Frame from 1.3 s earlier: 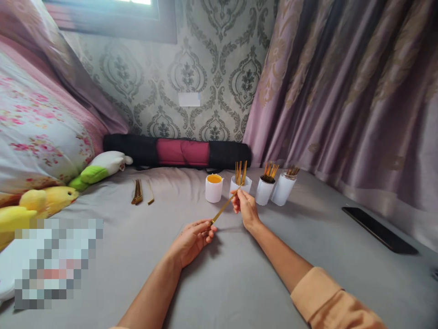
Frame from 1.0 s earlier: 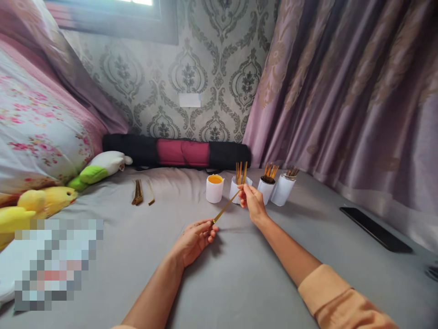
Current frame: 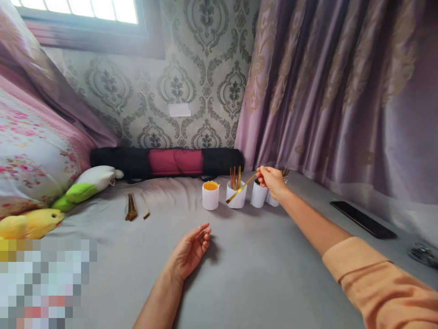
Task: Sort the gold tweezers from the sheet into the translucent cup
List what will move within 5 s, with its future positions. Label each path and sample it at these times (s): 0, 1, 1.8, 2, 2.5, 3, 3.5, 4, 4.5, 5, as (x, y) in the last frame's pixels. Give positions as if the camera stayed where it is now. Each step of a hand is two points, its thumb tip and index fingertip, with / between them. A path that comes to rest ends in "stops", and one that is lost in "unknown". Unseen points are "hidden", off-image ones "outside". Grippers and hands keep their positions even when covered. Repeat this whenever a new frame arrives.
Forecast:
gold tweezers: (242, 188) (250, 173) (244, 176) stops
right hand: (260, 166)/(258, 170) (257, 153)/(255, 157) (244, 165)/(243, 169) (244, 166)/(242, 170) (244, 169)/(243, 173) (247, 166)/(246, 169) (250, 162)/(247, 166) (252, 159)/(248, 165) (251, 167)/(249, 174) (231, 199)/(230, 207)

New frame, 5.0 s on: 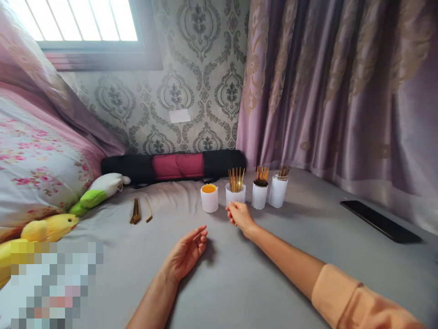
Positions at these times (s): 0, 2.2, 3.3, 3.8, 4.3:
right hand: (228, 202)/(227, 210) (217, 213)/(214, 222) stops

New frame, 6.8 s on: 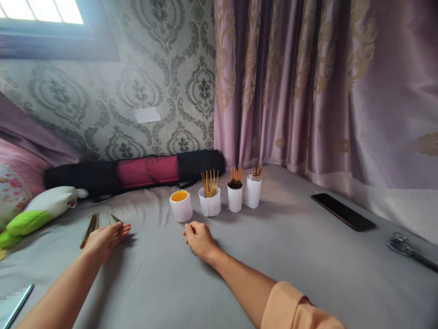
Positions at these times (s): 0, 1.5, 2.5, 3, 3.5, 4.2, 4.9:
gold tweezers: (119, 221) (148, 230) (155, 217) (165, 213) (173, 214) (179, 231) (186, 224)
left hand: (124, 225)/(123, 224) (161, 238)/(163, 231) (166, 249)/(172, 241) (165, 252)/(173, 243) (163, 255)/(173, 246) (164, 258)/(175, 249) (165, 257)/(175, 250)
right hand: (187, 224)/(183, 234) (187, 224)/(184, 234) (182, 228)/(180, 235) (180, 232)/(179, 233) (181, 232)/(179, 232) (182, 234)/(178, 230) (180, 230)/(178, 231)

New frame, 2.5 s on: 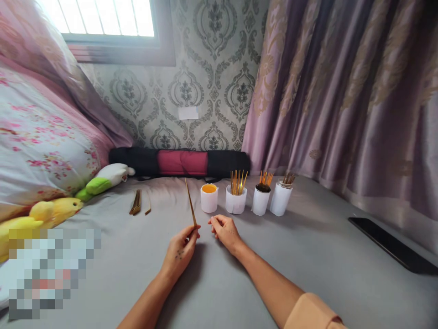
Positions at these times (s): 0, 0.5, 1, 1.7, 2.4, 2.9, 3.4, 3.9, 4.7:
gold tweezers: (191, 203) (199, 201) (206, 204) (209, 220) (216, 215) stops
left hand: (199, 232)/(201, 227) (197, 235)/(203, 229) (195, 236)/(202, 232) (196, 240)/(204, 235) (196, 239)/(203, 236) (195, 238)/(202, 236) (198, 232)/(201, 231) (199, 231)/(203, 233) (202, 235)/(205, 235)

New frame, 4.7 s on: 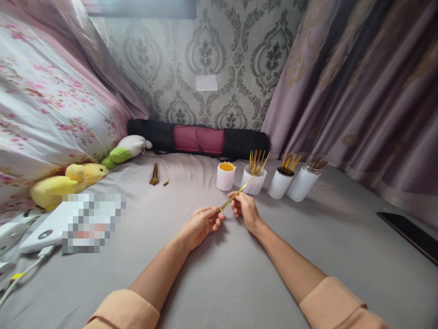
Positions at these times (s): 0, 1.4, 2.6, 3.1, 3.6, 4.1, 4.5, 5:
gold tweezers: (235, 196) (235, 196) (238, 196) (264, 175) (284, 157) (279, 160) (275, 162) (271, 163)
right hand: (237, 197)/(230, 196) (257, 177)/(251, 180) (263, 176)/(259, 181) (294, 155)/(289, 162) (316, 139)/(308, 144) unknown

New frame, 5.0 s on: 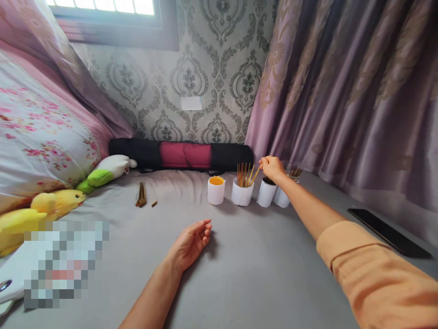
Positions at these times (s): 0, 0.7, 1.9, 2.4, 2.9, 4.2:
gold tweezers: (256, 174) (251, 177) stops
right hand: (263, 159)/(259, 164) (256, 165)/(253, 170) (251, 169)/(249, 172) (252, 170)/(251, 172) (255, 167)/(254, 169) (258, 174)/(254, 180)

